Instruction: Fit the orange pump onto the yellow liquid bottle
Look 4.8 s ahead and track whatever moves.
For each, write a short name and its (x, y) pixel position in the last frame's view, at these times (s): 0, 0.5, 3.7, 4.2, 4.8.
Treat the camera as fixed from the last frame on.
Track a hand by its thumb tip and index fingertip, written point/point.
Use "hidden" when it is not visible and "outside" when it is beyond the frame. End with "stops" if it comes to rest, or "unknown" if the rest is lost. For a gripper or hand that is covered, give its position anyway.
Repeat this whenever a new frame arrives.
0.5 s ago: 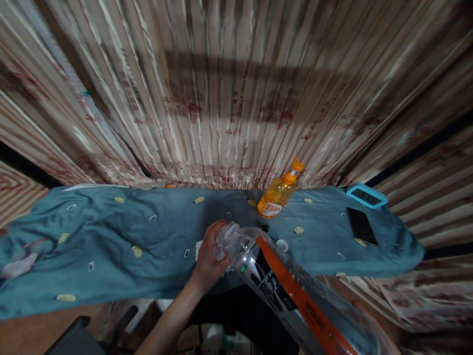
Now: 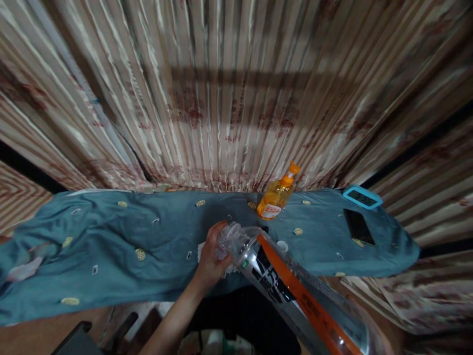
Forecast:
large clear bottle with orange and black label: (300, 298) (300, 300) (309, 300) stops
right hand: (330, 310)/(326, 306) (363, 351)/(353, 308) (347, 319)/(341, 299) (345, 304)/(338, 286) (346, 304)/(342, 284)

